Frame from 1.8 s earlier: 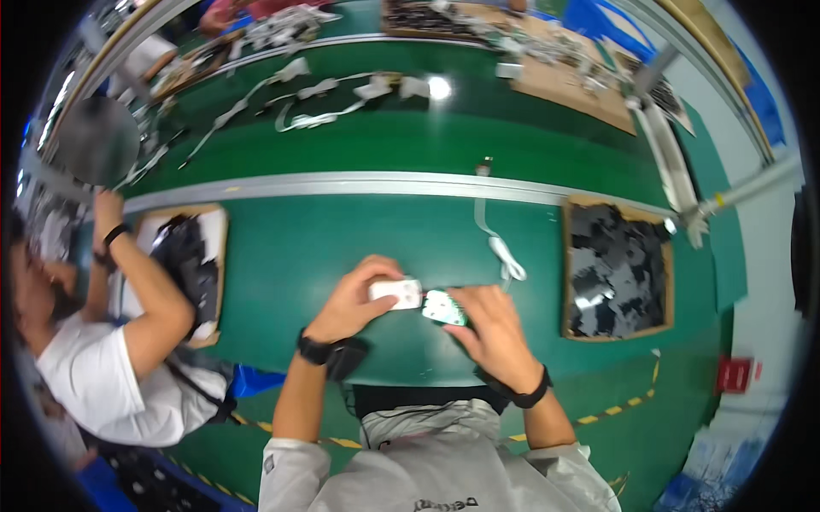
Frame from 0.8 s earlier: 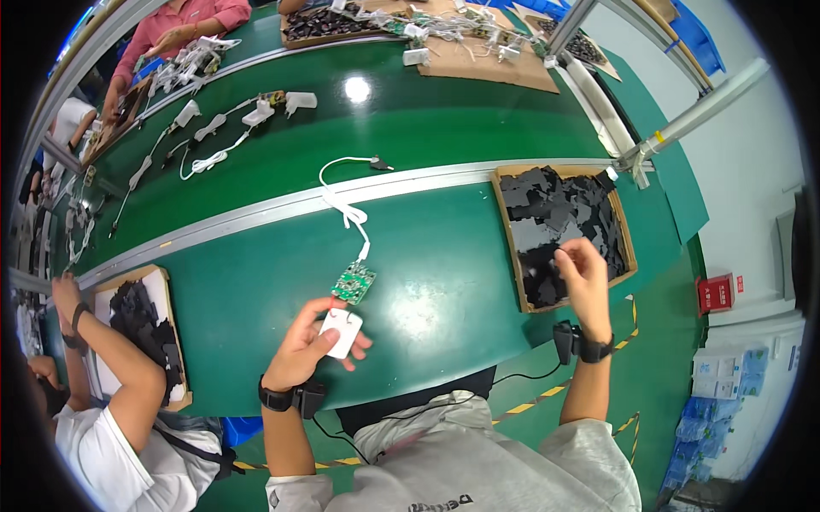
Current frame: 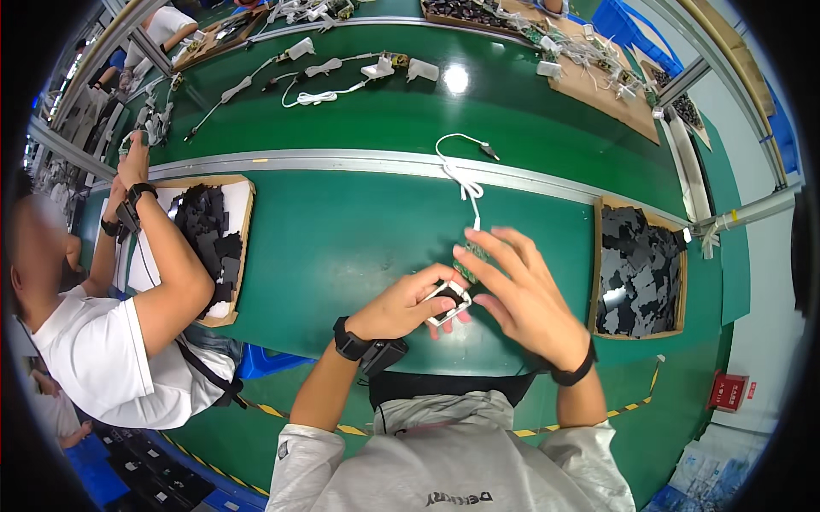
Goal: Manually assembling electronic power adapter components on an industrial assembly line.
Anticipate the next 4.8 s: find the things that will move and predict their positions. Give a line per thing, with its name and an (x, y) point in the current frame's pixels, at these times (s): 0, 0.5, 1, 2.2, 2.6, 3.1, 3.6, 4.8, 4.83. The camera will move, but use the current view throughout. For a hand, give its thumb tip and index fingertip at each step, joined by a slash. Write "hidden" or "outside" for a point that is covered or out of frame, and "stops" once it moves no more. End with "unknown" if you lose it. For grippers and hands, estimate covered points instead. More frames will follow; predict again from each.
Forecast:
white power adapter with circuit board and cable: (457, 287) (458, 292) (444, 275) (428, 270) (442, 277) (446, 284) (447, 292) (472, 294) (469, 292)
black insulating sheet: (450, 300) (452, 291) hidden (428, 250) (435, 257) hidden hidden hidden hidden
left hand: (450, 301)/(463, 281) (452, 291)/(465, 280) (439, 272)/(451, 259) (420, 250)/(424, 228) (422, 260)/(434, 234) (423, 269)/(443, 246) (431, 288)/(448, 267) (465, 280)/(486, 268) (464, 280)/(485, 268)
right hand: (480, 294)/(465, 268) (496, 303)/(486, 280) (469, 324)/(458, 300) (455, 299)/(452, 274) (461, 299)/(456, 281) (465, 303)/(453, 280) (469, 304)/(464, 288) (490, 300)/(487, 303) (489, 302)/(485, 306)

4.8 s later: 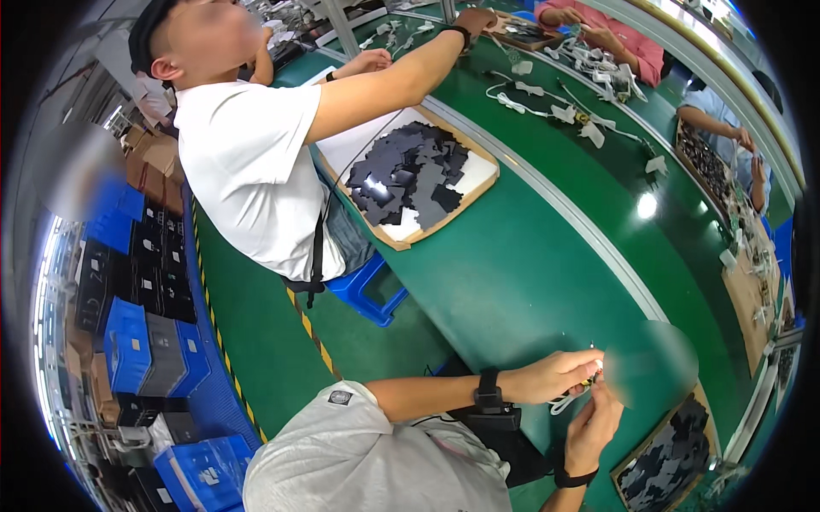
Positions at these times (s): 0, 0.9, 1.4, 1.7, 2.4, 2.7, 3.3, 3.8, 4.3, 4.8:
white power adapter with circuit board and cable: (591, 376) (606, 385) (608, 379) (614, 370) (616, 374) (616, 381) (611, 392) (587, 167) (591, 122) (591, 122)
white power adapter with circuit board and cable: hidden hidden hidden hidden (675, 164) (675, 164) (675, 164) (675, 164) (675, 164) (705, 179)
left hand: (598, 365)/(609, 369) (585, 395)/(611, 392) (573, 392)/(590, 365) (577, 372)/(593, 353) (582, 374)/(597, 348) (569, 372)/(589, 349) (535, 374)/(541, 331) (567, 170)/(566, 157) (542, 290)/(553, 284) (542, 284)/(553, 281)
right hand: (594, 394)/(595, 393) (601, 394)/(622, 388) (581, 377)/(605, 356) (571, 379)/(598, 357) (584, 384)/(601, 368) (575, 385)/(591, 367) (551, 391)/(564, 372) (665, 357)/(674, 342) (675, 242)/(673, 227) (704, 184)/(699, 190)

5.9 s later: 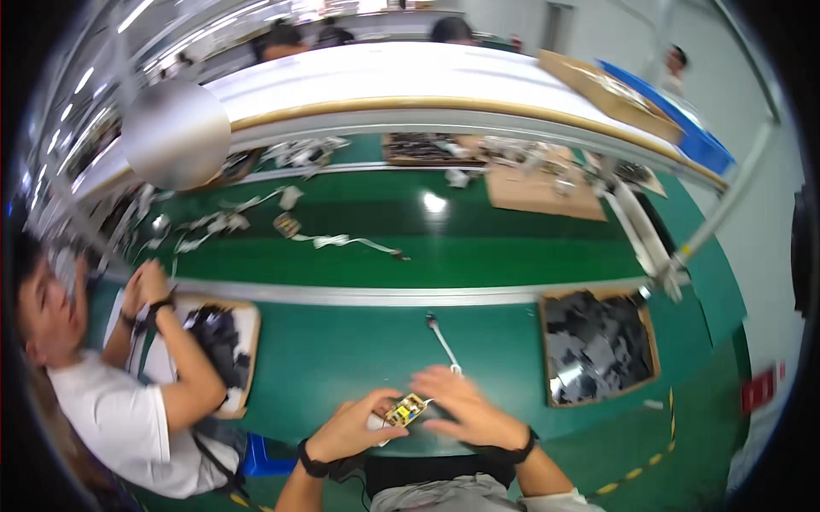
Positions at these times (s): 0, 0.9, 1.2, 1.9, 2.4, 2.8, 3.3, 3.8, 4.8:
white power adapter with circuit board and cable: (400, 413) (407, 400) (416, 410) (394, 371) (391, 400) (371, 393) (368, 372) (362, 373) (394, 393)
black insulating sheet: hidden hidden hidden hidden (613, 358) (480, 382) (390, 376) (396, 393) (390, 399)
left hand: (404, 435)/(397, 394) (400, 401)/(404, 386) (410, 417)/(417, 409) (402, 374)/(405, 369) (394, 398)/(399, 397) (371, 396)/(381, 393) (367, 386)/(378, 369) (372, 389)/(365, 368) (395, 401)/(399, 379)
right hand: (430, 416)/(416, 388) (450, 409)/(438, 385) (455, 405)/(437, 387) (575, 381)/(581, 361) (606, 353)/(606, 348) (492, 382)/(489, 366) (397, 382)/(399, 362) (409, 395)/(397, 376) (419, 381)/(395, 361)

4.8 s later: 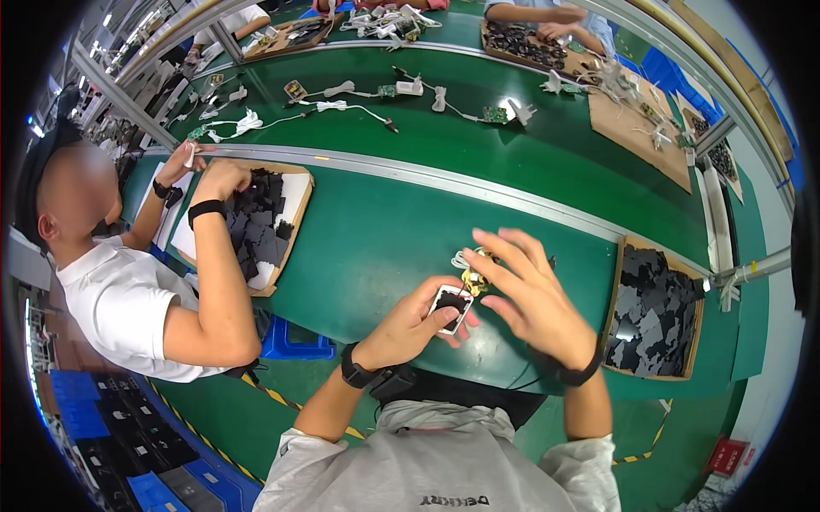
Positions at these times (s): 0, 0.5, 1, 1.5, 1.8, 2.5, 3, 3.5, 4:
white power adapter with circuit board and cable: (459, 300) (469, 306) (477, 293) (476, 293) (469, 296) (479, 286) (466, 302) (483, 297) (482, 299)
black insulating sheet: (450, 305) (461, 306) (461, 302) (462, 298) (462, 296) (464, 287) (466, 280) hidden hidden
left hand: (456, 309)/(464, 283) (464, 308)/(477, 286) (454, 293)/(468, 273) (460, 292)/(471, 275) (461, 300)/(474, 284) (464, 290)/(472, 275) (462, 281)/(474, 259) (464, 280)/(488, 264) (465, 277)/(489, 266)
right hand: (490, 291)/(475, 261) (500, 286)/(501, 285) (510, 308)/(509, 300) (510, 319)/(501, 307) (512, 292)/(495, 273) (516, 304)/(497, 285) (484, 326)/(481, 306) (499, 315)/(493, 295) (489, 322)/(484, 296)

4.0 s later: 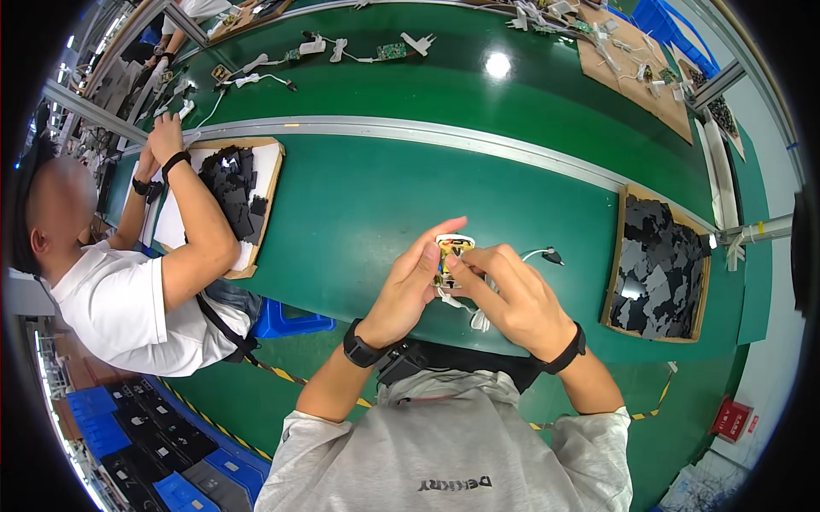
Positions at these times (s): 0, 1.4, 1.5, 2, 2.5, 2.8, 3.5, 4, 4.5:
white power adapter with circuit board and cable: (454, 262) (473, 270) (470, 268) (445, 258) (449, 270) (445, 270) (455, 263) (459, 272) (464, 280)
left hand: (431, 239)/(462, 223) (449, 259)/(478, 251) (452, 257)/(474, 241) (442, 280)/(446, 249) (456, 291)/(461, 270) (453, 285)/(455, 262) (448, 276)/(453, 247) (452, 275)/(457, 244) (451, 267)/(456, 238)
right hand: (465, 288)/(453, 260) (494, 280)/(491, 275) (492, 279)/(486, 280) (458, 282)/(475, 256) (462, 289)/(484, 261) (455, 292)/(467, 262) (456, 286)/(449, 252) (470, 284)/(470, 263) (472, 304)/(466, 263)

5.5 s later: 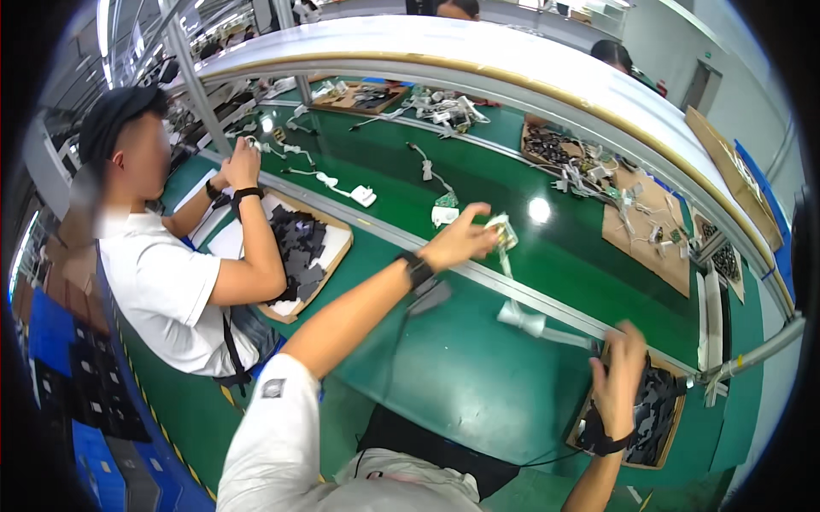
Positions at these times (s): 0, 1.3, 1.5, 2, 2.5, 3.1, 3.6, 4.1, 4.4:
white power adapter with circuit board and cable: (502, 233) (448, 171) stops
pink portable fan: hidden hidden hidden (340, 493) (351, 477) (430, 472) (400, 454) (462, 477) (429, 468)
left hand: (495, 232)/(491, 217) (341, 498)/(340, 494) (348, 507)/(349, 504) (341, 500)/(343, 493) (357, 477)/(355, 468) (425, 472)/(434, 453) (384, 476)/(399, 440) (435, 483)/(462, 458) (398, 466)/(415, 444)
right hand: (601, 359)/(612, 336) (385, 475)/(374, 472) (384, 476)/(376, 472) (424, 483)/(418, 480) (460, 496)/(453, 489) outside (418, 454)/(416, 432) (471, 494)/(475, 468) (446, 486)/(451, 460)

